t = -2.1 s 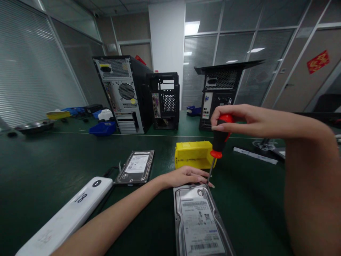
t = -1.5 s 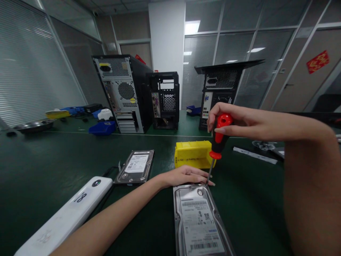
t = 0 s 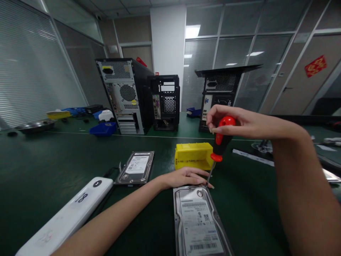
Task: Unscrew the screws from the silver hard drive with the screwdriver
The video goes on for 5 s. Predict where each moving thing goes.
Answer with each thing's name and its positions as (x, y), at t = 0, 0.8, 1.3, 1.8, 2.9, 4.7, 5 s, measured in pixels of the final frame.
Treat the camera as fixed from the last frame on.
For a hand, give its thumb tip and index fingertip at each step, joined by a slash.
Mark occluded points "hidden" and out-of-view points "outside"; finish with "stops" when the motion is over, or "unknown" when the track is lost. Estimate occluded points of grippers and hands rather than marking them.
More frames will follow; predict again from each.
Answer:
right hand: (214, 133)/(208, 127) (217, 129)/(207, 127) (207, 120)/(214, 134) (209, 130)/(208, 134) (212, 133)/(211, 137) unknown

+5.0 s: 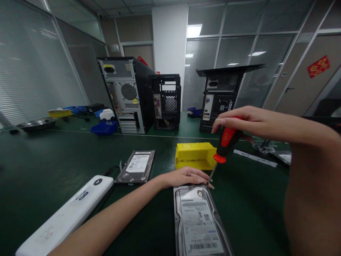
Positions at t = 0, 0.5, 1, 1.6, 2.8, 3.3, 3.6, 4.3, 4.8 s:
red and black screwdriver: (223, 151) (224, 150) (219, 147) (215, 146) (224, 152) (220, 153) stops
right hand: (219, 125)/(212, 134) (214, 127)/(218, 136) (219, 129)/(210, 126) (210, 126)/(203, 129) (228, 131)/(223, 131) (223, 139)/(213, 133) (226, 138)/(211, 124) (219, 133)/(204, 117) (218, 133)/(203, 124)

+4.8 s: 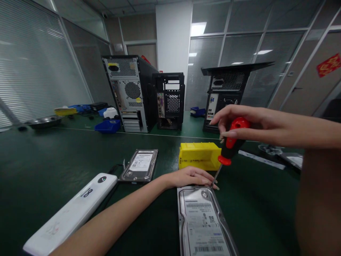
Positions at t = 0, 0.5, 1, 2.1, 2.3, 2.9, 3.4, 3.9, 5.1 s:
red and black screwdriver: (228, 152) (231, 152) (233, 154) (225, 149) (222, 149) (226, 151) (225, 149) (226, 148) (223, 147)
right hand: (227, 133)/(210, 123) (232, 130)/(214, 121) (235, 131)/(217, 121) (219, 135)/(206, 117) (217, 136)/(204, 118) (228, 141)/(208, 121) (225, 129)/(210, 121) (226, 124)/(214, 125) (223, 123)/(209, 122)

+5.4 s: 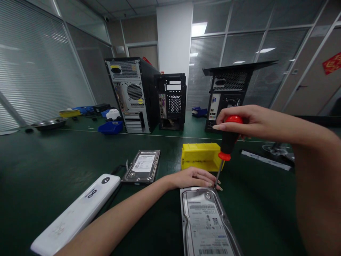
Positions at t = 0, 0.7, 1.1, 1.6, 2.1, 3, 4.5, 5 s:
red and black screwdriver: (227, 149) (229, 151) (230, 152) (233, 153) (230, 152) stops
right hand: (218, 130)/(214, 131) (231, 116)/(227, 137) (232, 125)/(218, 131) (230, 133)/(229, 141) (232, 136)/(216, 130) (224, 135)/(222, 135) (221, 129)/(224, 136) (229, 130)/(221, 135)

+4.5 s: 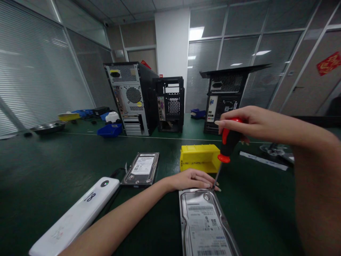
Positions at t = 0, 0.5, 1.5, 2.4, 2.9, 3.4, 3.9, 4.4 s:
right hand: (217, 130)/(221, 137) (224, 131)/(217, 136) (223, 118)/(218, 134) (219, 132)/(216, 138) (220, 132)/(225, 141) (218, 125)/(223, 139) (220, 125)/(211, 126) (221, 133)/(211, 131)

